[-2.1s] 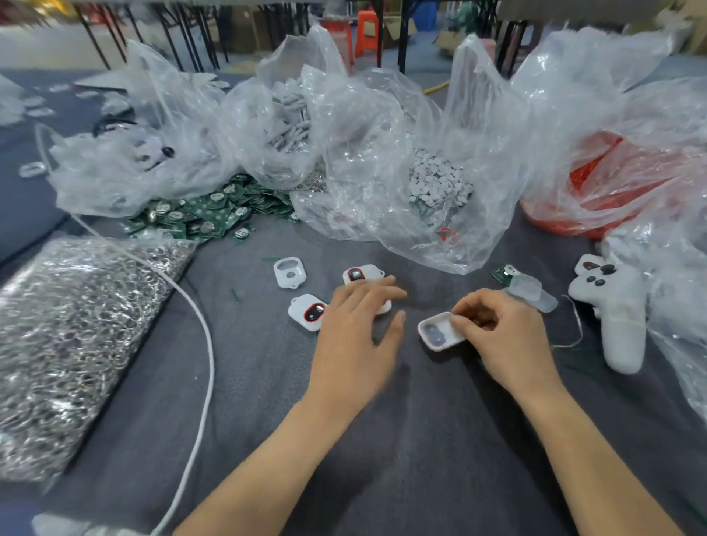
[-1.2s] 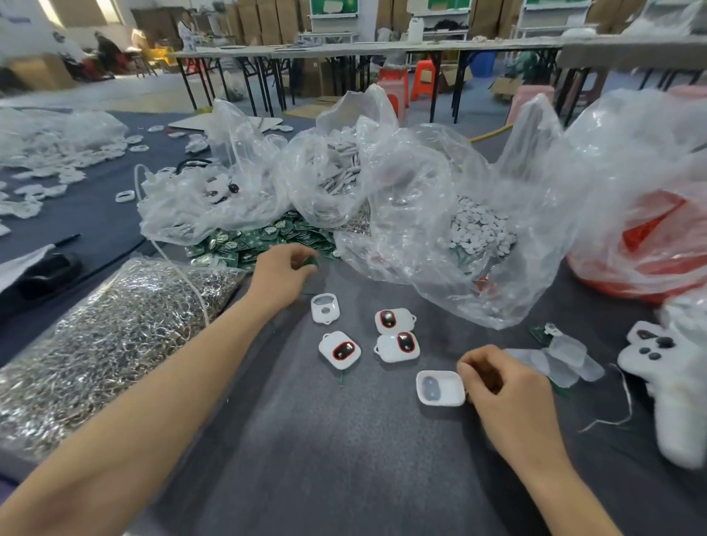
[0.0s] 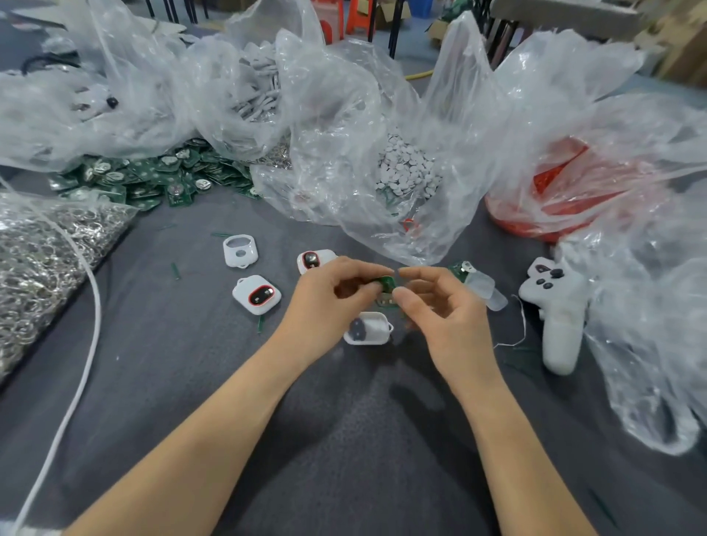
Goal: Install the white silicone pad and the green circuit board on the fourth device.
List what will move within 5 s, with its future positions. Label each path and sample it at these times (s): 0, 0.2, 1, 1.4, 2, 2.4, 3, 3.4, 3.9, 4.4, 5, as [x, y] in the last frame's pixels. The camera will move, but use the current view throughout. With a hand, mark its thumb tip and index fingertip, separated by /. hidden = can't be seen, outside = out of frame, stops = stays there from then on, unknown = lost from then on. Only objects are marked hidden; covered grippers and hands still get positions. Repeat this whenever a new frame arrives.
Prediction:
white device shell with black button and red trim: [368, 328] [368, 328] [364, 326] [363, 324] [361, 322] [366, 318] [371, 316] [373, 320] [379, 313] stops
green circuit board with coin battery: [384, 290] [397, 291] [389, 277] [389, 279] [386, 276] [411, 275] [422, 280] [389, 300] [410, 291] [385, 309] [380, 313]
left hand: [375, 285]/[392, 270] [390, 289]/[394, 253] [372, 350]/[375, 313] [375, 348]/[375, 311] [377, 347]/[375, 313] [347, 326]/[376, 286] [343, 300]/[373, 286] [351, 312]/[360, 303] [378, 338]/[377, 288] [384, 334]/[381, 284] [380, 333]/[382, 286]
right hand: [394, 291]/[398, 276] [402, 292]/[401, 268] [380, 285]/[388, 273] [383, 288]/[391, 274] [382, 287]/[394, 277] [410, 284]/[417, 274] [416, 281]/[423, 257] [396, 294]/[400, 289] [422, 281]/[423, 280] [393, 295]/[396, 292] [387, 299]/[391, 299]

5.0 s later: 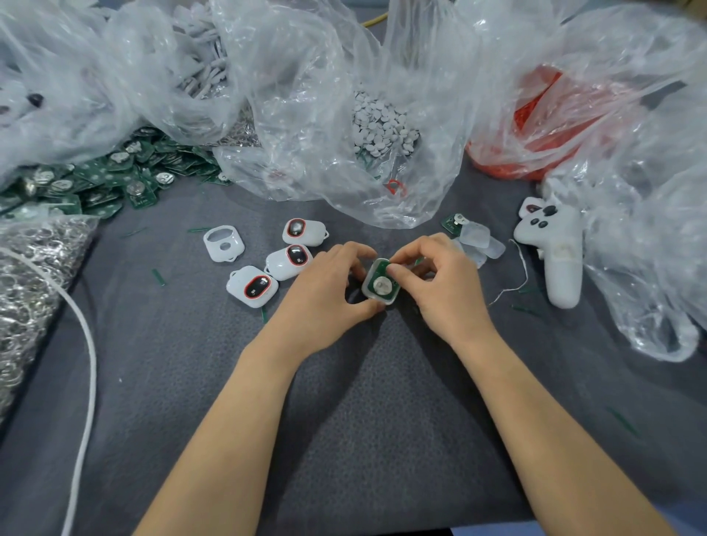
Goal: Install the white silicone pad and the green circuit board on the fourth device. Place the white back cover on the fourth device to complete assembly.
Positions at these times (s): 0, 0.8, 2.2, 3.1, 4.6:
white device shell with black button and red trim: [381, 283] [380, 284] [385, 267] [374, 285] [365, 309]
green circuit board with coin battery: [382, 282] [380, 281] [383, 265] [375, 282] [366, 307]
left hand: [387, 302]/[379, 254] [388, 287]/[380, 257] [383, 273]/[384, 262] [226, 96]/[229, 95] [368, 279]/[367, 239]
right hand: [387, 267]/[391, 266] [384, 270]/[387, 263] [385, 260]/[383, 249] [376, 276]/[372, 269] [391, 255]/[385, 246]

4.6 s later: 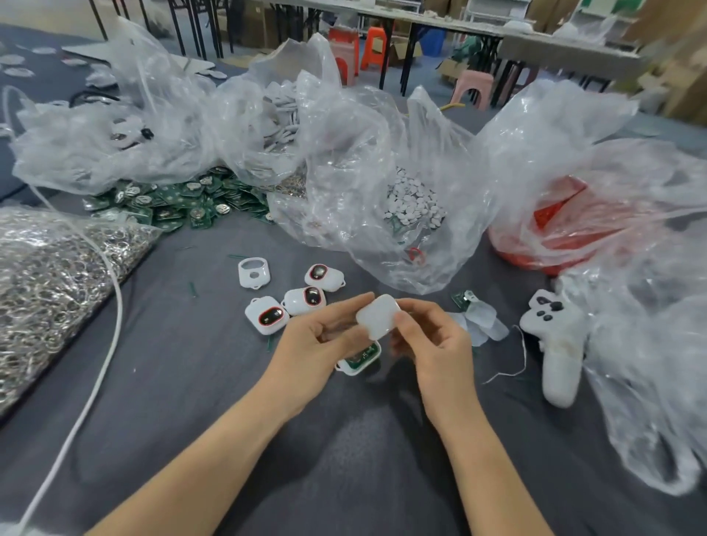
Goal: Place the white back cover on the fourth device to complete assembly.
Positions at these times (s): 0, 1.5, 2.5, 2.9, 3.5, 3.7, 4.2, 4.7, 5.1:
white device shell with black button and red trim: [359, 358] [360, 357] [360, 353] [357, 334] [360, 337] [361, 342] [359, 333] [368, 330] [361, 330]
white back cover: [378, 316] [363, 353] [360, 347] [358, 338] [361, 342] [361, 346] [360, 330] hidden hidden
left hand: [368, 331]/[374, 295] [366, 376]/[368, 318] [356, 353]/[368, 322] [350, 330]/[361, 325] [355, 332]/[363, 327] [351, 332]/[359, 333] [358, 338]/[360, 315] [344, 348]/[370, 327] [358, 340]/[367, 320]
right hand: [394, 314]/[390, 305] [364, 362]/[355, 331] [368, 345]/[362, 334] [362, 337]/[361, 319] [363, 329]/[366, 327] [360, 329]/[362, 332] [369, 327]/[365, 318] [378, 321]/[376, 304] [366, 323]/[368, 302]

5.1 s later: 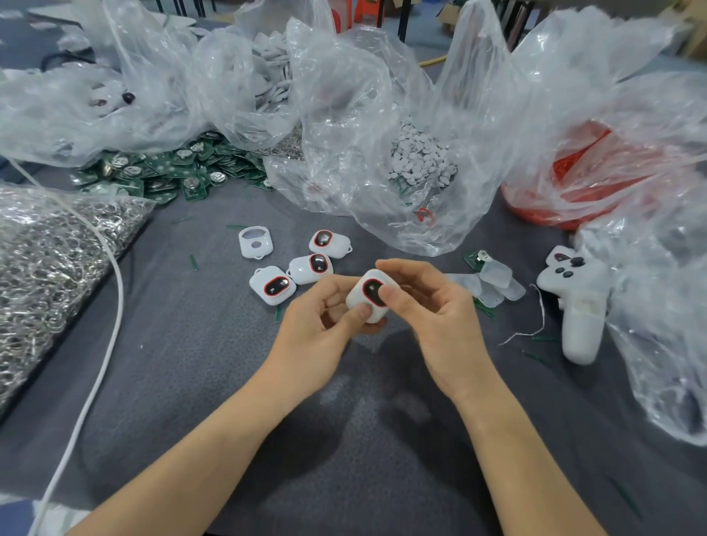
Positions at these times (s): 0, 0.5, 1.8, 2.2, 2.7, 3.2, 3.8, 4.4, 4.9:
white device shell with black button and red trim: [372, 295] [373, 294] [358, 303] [366, 307] [373, 305] [375, 308] [371, 307] [364, 306] [373, 307]
left hand: [369, 306]/[377, 285] [375, 305]/[374, 294] [345, 274]/[359, 303] [363, 296]/[367, 306] [369, 300]/[374, 303] [380, 312]/[377, 308] [367, 299]/[370, 305] [373, 297]/[365, 304] [383, 311]/[375, 305]
right hand: [377, 287]/[378, 266] [378, 289]/[374, 284] [369, 300]/[355, 284] [378, 298]/[362, 290] [378, 298]/[369, 292] [379, 298]/[373, 298] [381, 294]/[368, 294] [373, 294]/[363, 292] [373, 294]/[370, 295]

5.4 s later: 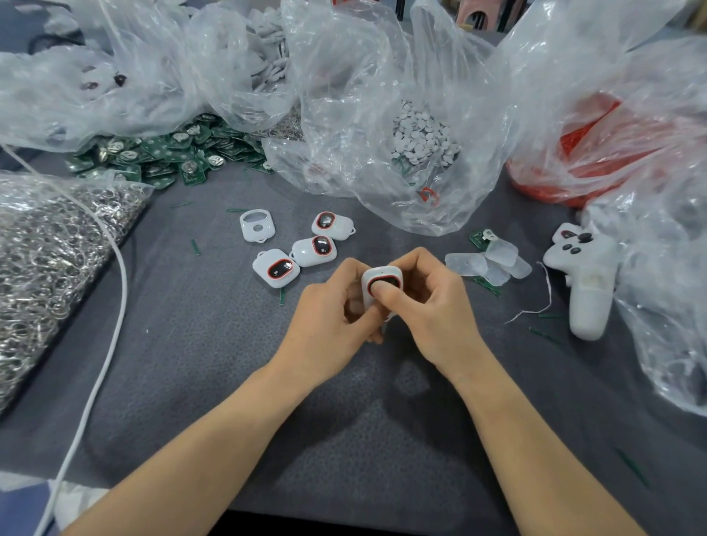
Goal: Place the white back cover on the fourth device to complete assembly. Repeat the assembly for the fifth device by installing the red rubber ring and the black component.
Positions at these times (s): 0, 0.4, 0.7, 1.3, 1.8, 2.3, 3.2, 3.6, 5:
white device shell with black button and red trim: [382, 290] [378, 282] [453, 275] hidden hidden hidden [472, 322] [472, 322] hidden
red rubber ring: hidden hidden hidden hidden hidden hidden outside [696, 219] [580, 212]
left hand: [382, 305]/[382, 294] [385, 290]/[382, 279] [374, 292]/[387, 271] [496, 309]/[510, 298] [495, 289]/[505, 285] [495, 288]/[505, 290] [471, 303]/[496, 306] [464, 301]/[500, 308] [447, 251]/[457, 228]
right hand: [371, 284]/[383, 283] [377, 276]/[378, 271] [448, 256]/[447, 252] [573, 207]/[555, 198] [563, 153]/[564, 144] [575, 123]/[575, 121] outside [695, 234]/[691, 242] [564, 204]/[541, 203]

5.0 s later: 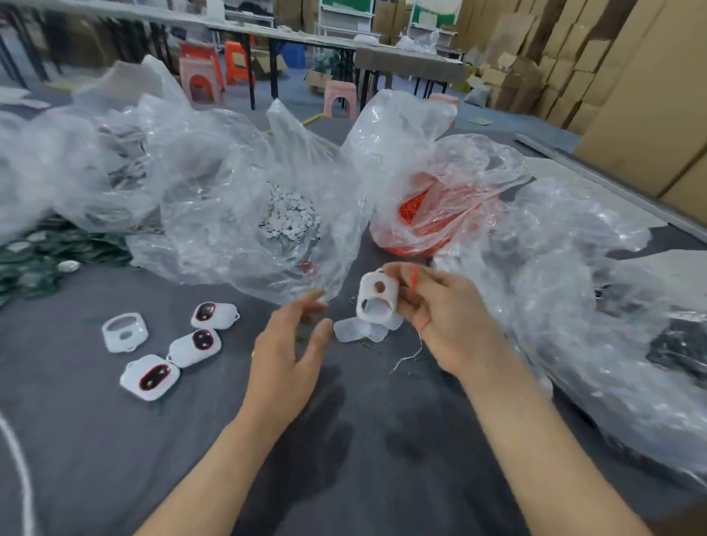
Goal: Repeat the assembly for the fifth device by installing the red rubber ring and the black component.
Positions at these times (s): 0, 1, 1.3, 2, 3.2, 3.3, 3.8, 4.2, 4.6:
empty white front shell with two holes: [377, 297] [307, 310] [315, 311] [303, 311] [307, 313] stops
red rubber ring: [413, 276] [336, 314] [332, 318] [320, 314] [323, 318] stops
left hand: [326, 323]/[331, 301] [309, 308]/[306, 303] [318, 317]/[315, 314] [318, 317]/[309, 309] [308, 313]/[325, 304] [310, 316]/[325, 304] [317, 321]/[325, 309] [315, 315]/[328, 302] [323, 321]/[332, 311]
right hand: [403, 270]/[384, 275] [335, 309]/[331, 284] [339, 309]/[327, 287] [322, 329]/[322, 294] [318, 329]/[321, 301] [319, 330]/[321, 302] [321, 334]/[320, 305] [325, 325]/[326, 299] [324, 332]/[322, 309]

